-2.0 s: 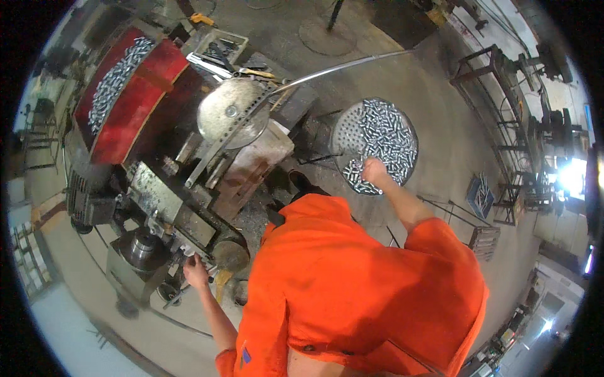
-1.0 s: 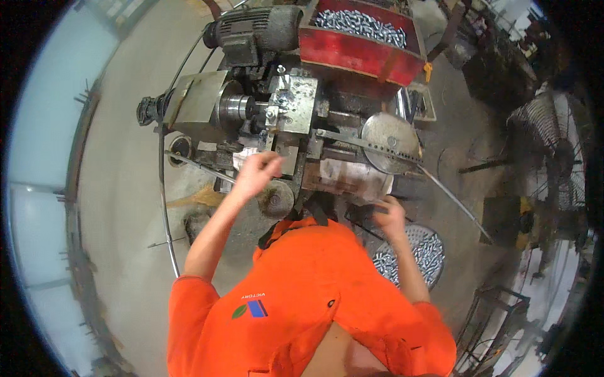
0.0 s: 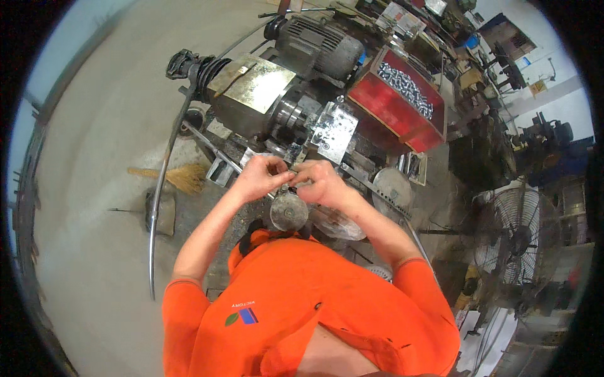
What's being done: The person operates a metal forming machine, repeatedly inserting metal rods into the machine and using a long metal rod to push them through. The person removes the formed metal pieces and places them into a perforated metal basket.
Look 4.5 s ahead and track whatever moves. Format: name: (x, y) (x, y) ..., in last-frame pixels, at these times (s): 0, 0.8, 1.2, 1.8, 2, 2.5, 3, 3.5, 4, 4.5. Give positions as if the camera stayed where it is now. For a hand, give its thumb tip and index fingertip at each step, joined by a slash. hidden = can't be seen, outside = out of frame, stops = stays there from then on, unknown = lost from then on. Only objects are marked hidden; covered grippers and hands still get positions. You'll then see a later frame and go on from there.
long curved steel clamping lever: (160, 179) (165, 167) (136, 147) (144, 140) stops
steel feed lever with large disc: (418, 245) (418, 245) (418, 245) (418, 245) (418, 245) (416, 255) (366, 258) (384, 257) (426, 255) (426, 255)
steel tool slide block: (334, 131) (334, 131) (334, 131) (334, 131) (334, 131) (318, 135) (321, 132) (324, 132) (335, 131) (335, 131)
small shiny metal piece: (292, 173) (299, 123) (309, 124) (302, 124) stops
left hand: (288, 177)/(284, 172) (162, 210)/(157, 207) (115, 180)/(115, 176) (217, 185)/(212, 178) (209, 174)/(207, 172) (198, 147)/(195, 152) (210, 146)/(208, 148) (211, 148)/(206, 155) (197, 157)/(193, 162) (221, 181)/(218, 178)
right hand: (304, 189)/(297, 182) (303, 131)/(302, 127) (311, 135)/(311, 132) (339, 183)/(340, 169) (380, 221)/(383, 209) (411, 263)/(418, 261) (353, 278)/(352, 278) (380, 278)/(384, 276) (386, 255)/(402, 246) (355, 281)/(358, 276)

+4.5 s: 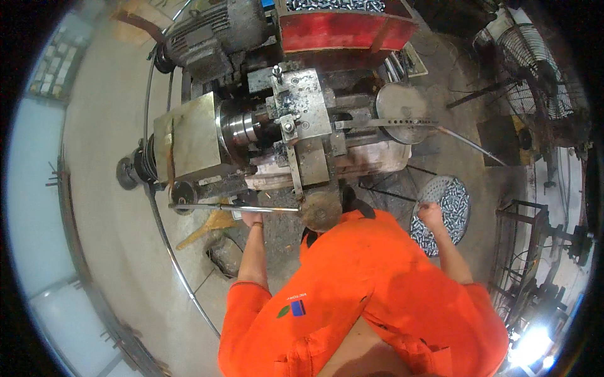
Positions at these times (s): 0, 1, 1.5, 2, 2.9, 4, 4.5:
long curved steel clamping lever: (165, 240) (178, 254) (178, 224) (158, 215) (185, 237) (188, 249) (201, 259)
small shiny metal piece: hidden hidden hidden hidden hidden (275, 118) (262, 119)
left hand: (249, 205)/(244, 205) (192, 286)/(203, 288) (200, 256)/(201, 266) (182, 241)/(182, 244) (216, 245)/(204, 242) (212, 238)/(209, 231) (225, 286)/(217, 285)
right hand: (421, 210)/(421, 203) (267, 132)/(266, 126) (331, 43)/(316, 21) (413, 214)/(416, 205) (426, 186)/(428, 186) (288, 130)/(281, 123) (272, 126)/(266, 121)

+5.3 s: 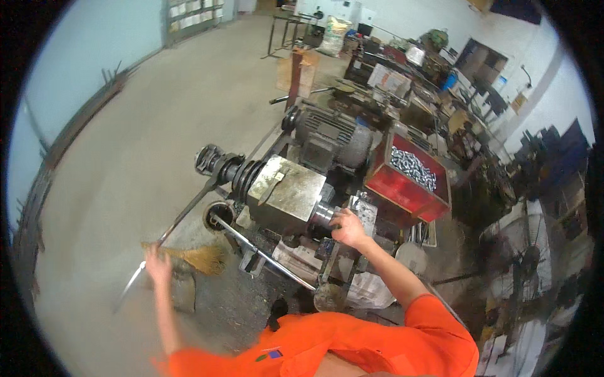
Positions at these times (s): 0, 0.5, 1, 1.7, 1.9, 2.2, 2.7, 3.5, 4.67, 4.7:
long curved steel clamping lever: (172, 229) (174, 241) (174, 241) (174, 241) (174, 241) (174, 241) (174, 241) (174, 241) (200, 251) (198, 250)
steel feed lever with large disc: (450, 302) (450, 302) (442, 302) (400, 313) (400, 313) (410, 313) (451, 299) stops
steel tool slide block: (363, 215) (363, 215) (338, 219) (344, 220) (346, 221) (347, 221) (355, 223) stops
small shiny metal piece: (334, 221) (330, 219) (330, 219) (330, 219) (330, 219) (330, 219) (330, 219) (330, 219) (360, 195) (372, 184)
left hand: (158, 257)/(156, 252) (238, 266)/(236, 259) (219, 247)/(214, 249) (230, 235)/(228, 238) (233, 236)/(230, 237) (229, 237)/(226, 243) (224, 245)/(221, 250) (243, 269)/(235, 266) (187, 304)/(192, 311) (187, 300)/(189, 308)
right hand: (334, 234)/(331, 226) (391, 280)/(391, 270) (430, 301)/(437, 293) (389, 328)/(390, 327) (387, 328)/(387, 328) (404, 326)/(408, 323) (415, 303)/(429, 291) (405, 302)/(406, 297) (354, 210)/(359, 203) (365, 203)/(369, 194)

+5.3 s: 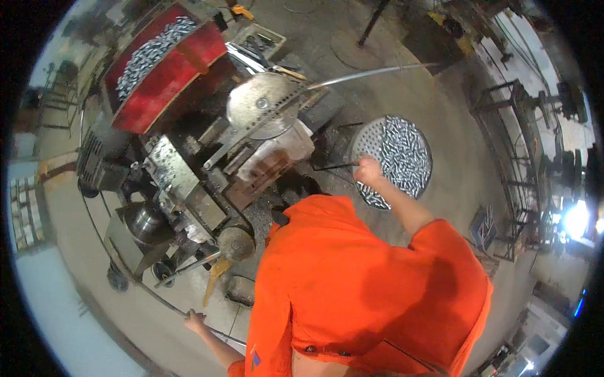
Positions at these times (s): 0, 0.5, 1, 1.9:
long curved steel clamping lever: (165, 303) (166, 303) (177, 309) (194, 340)
left hand: (190, 309)/(191, 310) (197, 316)/(192, 318) (203, 310)/(197, 315) (188, 247)/(208, 240)
right hand: (354, 173)/(356, 164) (372, 163)/(376, 159) (368, 151)/(371, 151) (217, 245)/(201, 250)

